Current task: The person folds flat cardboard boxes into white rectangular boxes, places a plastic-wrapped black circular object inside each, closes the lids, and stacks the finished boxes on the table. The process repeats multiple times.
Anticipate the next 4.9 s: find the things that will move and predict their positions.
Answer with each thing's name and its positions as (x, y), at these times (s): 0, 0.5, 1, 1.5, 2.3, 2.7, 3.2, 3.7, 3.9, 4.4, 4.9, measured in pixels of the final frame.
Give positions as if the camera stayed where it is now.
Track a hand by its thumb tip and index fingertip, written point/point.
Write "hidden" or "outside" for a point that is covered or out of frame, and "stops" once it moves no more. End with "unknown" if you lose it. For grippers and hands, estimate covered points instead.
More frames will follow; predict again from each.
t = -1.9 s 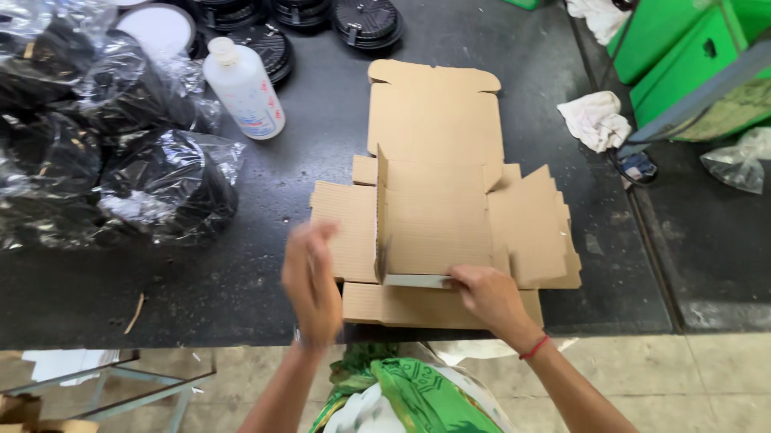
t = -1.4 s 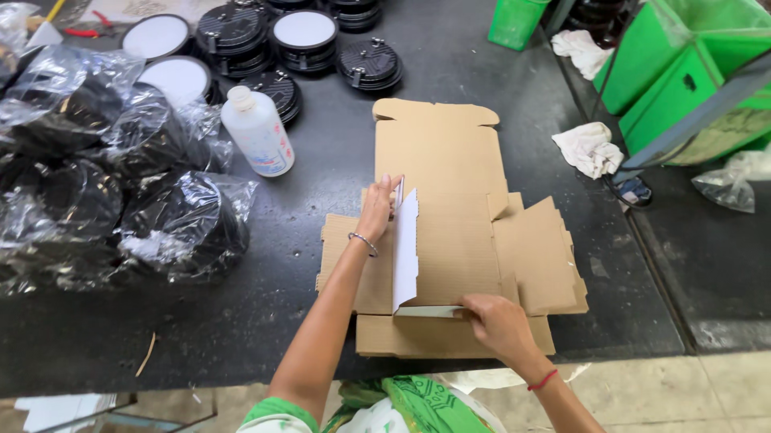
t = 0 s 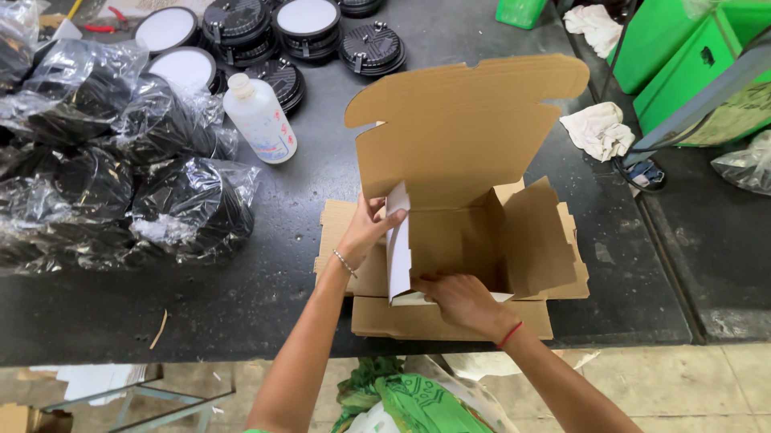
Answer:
white and brown folding cardboard box: (455, 216) (453, 218) (439, 214) (449, 217) (444, 208) (445, 205) (448, 207) (448, 210) (446, 209) (451, 215) (447, 201)
left hand: (404, 216)/(380, 186) (400, 229)/(379, 214) (375, 248)/(365, 206) (391, 239)/(385, 197) (489, 274)/(483, 226) (441, 235)/(444, 218) (477, 227)/(493, 229) (501, 219)/(506, 221) (498, 219)/(507, 222) (489, 204)/(509, 204) (495, 192)/(506, 190)
right hand: (441, 298)/(416, 282) (435, 310)/(447, 284) (416, 299)/(430, 280) (442, 296)/(446, 268) (502, 236)/(492, 222) (469, 245)/(499, 230) (464, 270)/(505, 234) (494, 267)/(513, 236) (493, 272)/(513, 240) (518, 242)/(523, 226) (521, 226)/(523, 214)

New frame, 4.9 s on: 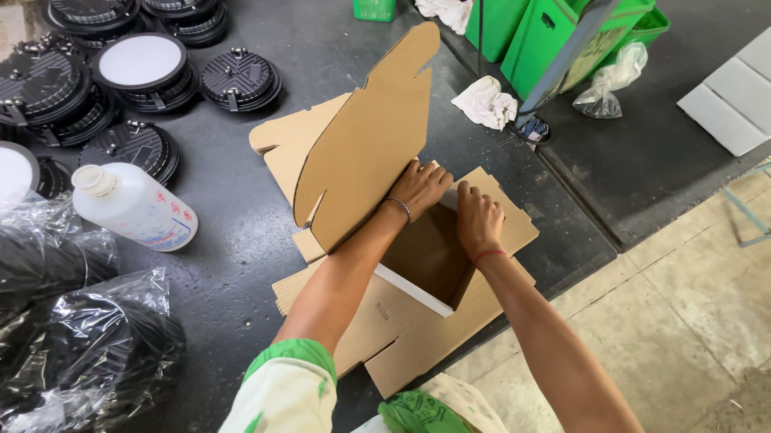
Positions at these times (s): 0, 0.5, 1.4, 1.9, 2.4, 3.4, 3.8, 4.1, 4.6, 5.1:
white and brown folding cardboard box: (392, 210) (403, 209) (410, 196) (401, 184) (404, 219) (402, 225) (402, 224) (401, 267) (403, 278) (404, 224)
plastic-wrapped black round object: (96, 349) (96, 349) (96, 349) (96, 349) (111, 331) (405, 290) (405, 290) (405, 290) hidden hidden
left hand: (433, 185)/(442, 180) (450, 224)/(473, 209) (399, 297)/(406, 297) (232, 321)/(179, 315) (135, 322)/(90, 337) (322, 181)/(271, 160) (340, 169)/(316, 144) (321, 252)/(340, 234) (356, 349)/(347, 294) (340, 235)/(297, 187)
right hand: (468, 208)/(465, 196) (450, 277)/(469, 261) (459, 237)/(452, 252) (470, 258)/(460, 260) (468, 284)/(459, 292) (471, 173)/(486, 148) (451, 168)/(467, 144) (482, 241)/(465, 228) (467, 332)/(454, 275) (476, 218)/(472, 180)

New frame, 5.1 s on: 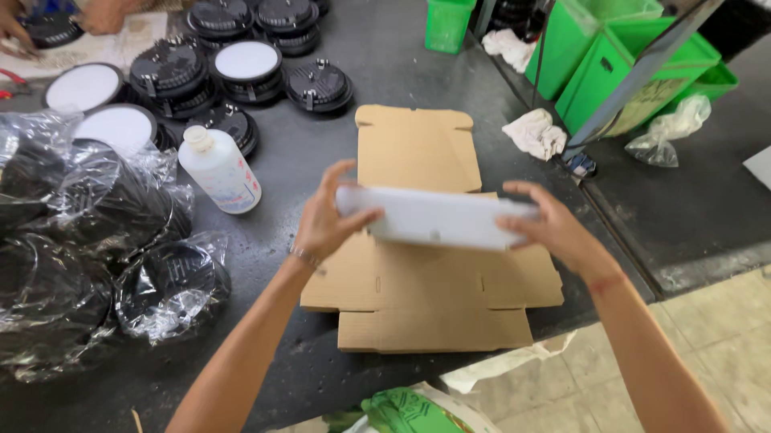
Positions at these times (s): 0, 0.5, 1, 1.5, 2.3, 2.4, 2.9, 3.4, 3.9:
white and brown folding cardboard box: (436, 219) (432, 195) (434, 186) (439, 186) (438, 186) (438, 186) (438, 190) (436, 196) (428, 192)
left hand: (377, 216)/(349, 169) (372, 150)/(377, 148) (384, 125)/(373, 132) (389, 124)/(380, 137) (387, 132)/(382, 134) (390, 129)/(384, 130) (387, 143)/(382, 143) (383, 206)/(376, 160) (380, 193)/(376, 176)
right hand: (505, 224)/(508, 192) (518, 168)/(514, 161) (504, 150)/(506, 155) (505, 166)/(510, 156) (516, 161)/(514, 147) (517, 161)/(515, 148) (515, 171)/(512, 156) (499, 214)/(513, 174) (504, 204)/(498, 186)

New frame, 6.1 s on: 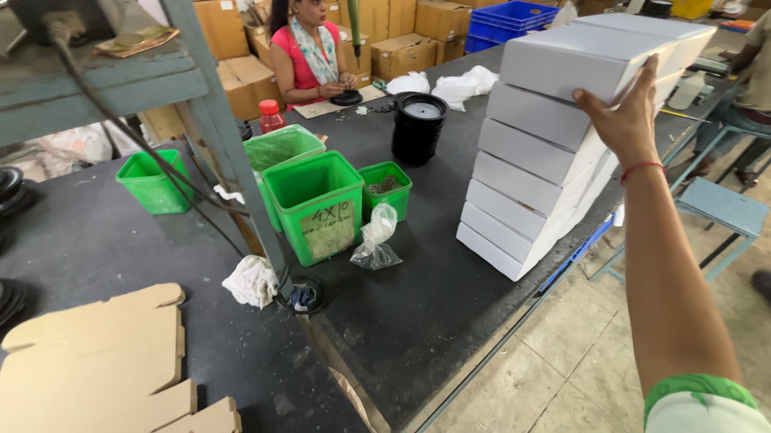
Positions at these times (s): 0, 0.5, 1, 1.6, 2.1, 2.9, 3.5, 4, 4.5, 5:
white and brown folding cardboard box: (102, 385) (102, 385) outside outside outside outside outside outside outside outside
left hand: (223, 427)/(208, 407) outside outside outside outside outside outside outside outside outside

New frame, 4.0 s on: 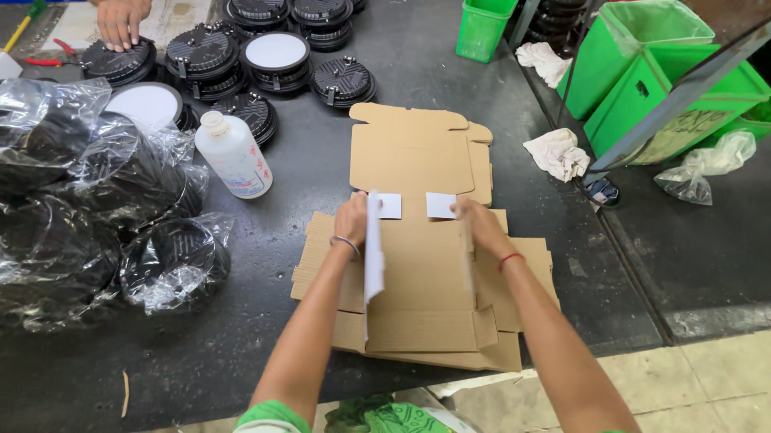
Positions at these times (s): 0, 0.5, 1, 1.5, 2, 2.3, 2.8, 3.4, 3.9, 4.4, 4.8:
white and brown folding cardboard box: (416, 241) (415, 247) (417, 247) (422, 240) (426, 236) (427, 233) (434, 231) (440, 231) (436, 226) stops
left hand: (383, 195)/(375, 201) (301, 297)/(319, 299) (391, 340)/(386, 306) (330, 294)/(335, 291) (368, 189)/(381, 184) (369, 187)/(383, 191) (361, 211)/(360, 199) (394, 239)/(367, 217) (378, 252)/(363, 237) (373, 271)/(354, 246) (371, 270)/(357, 256)
right hand: (452, 202)/(448, 208) (547, 289)/(519, 287) (432, 371)/(436, 348) (444, 321)/(438, 313) (443, 318)/(440, 314) (446, 318)/(436, 312) (441, 316)/(435, 310) (419, 322)/(409, 310) (413, 329)/(424, 308) (406, 325)/(418, 306) (407, 323)/(417, 305)

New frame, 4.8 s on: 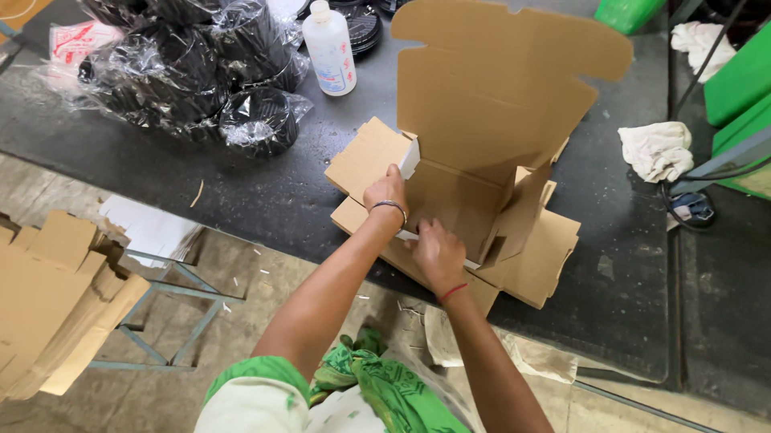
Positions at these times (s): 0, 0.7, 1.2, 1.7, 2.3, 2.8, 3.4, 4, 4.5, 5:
white and brown folding cardboard box: (470, 168) (466, 162) (467, 165) (465, 168) (469, 165) (486, 166) (472, 168) (469, 148) stops
plastic-wrapped black round object: (260, 120) (260, 120) (260, 120) (260, 120) (260, 120) (260, 120) (275, 128) (461, 192) (449, 192) (449, 192)
left hand: (400, 190)/(392, 172) (496, 259)/(521, 190) (490, 227)/(501, 206) (504, 210)/(523, 211) (526, 214)/(534, 215) (334, 121)/(313, 90) (282, 111)/(268, 121) (469, 181)/(453, 178) (436, 128)/(413, 108) (445, 82)/(437, 56)
right hand: (407, 244)/(424, 234) (564, 206)/(547, 201) (484, 208)/(507, 206) (480, 246)/(522, 233) (518, 247)/(526, 245) (514, 241)/(554, 228) (508, 228)/(521, 224) (510, 240)/(527, 237) (558, 173)/(580, 168) (539, 118)/(559, 109)

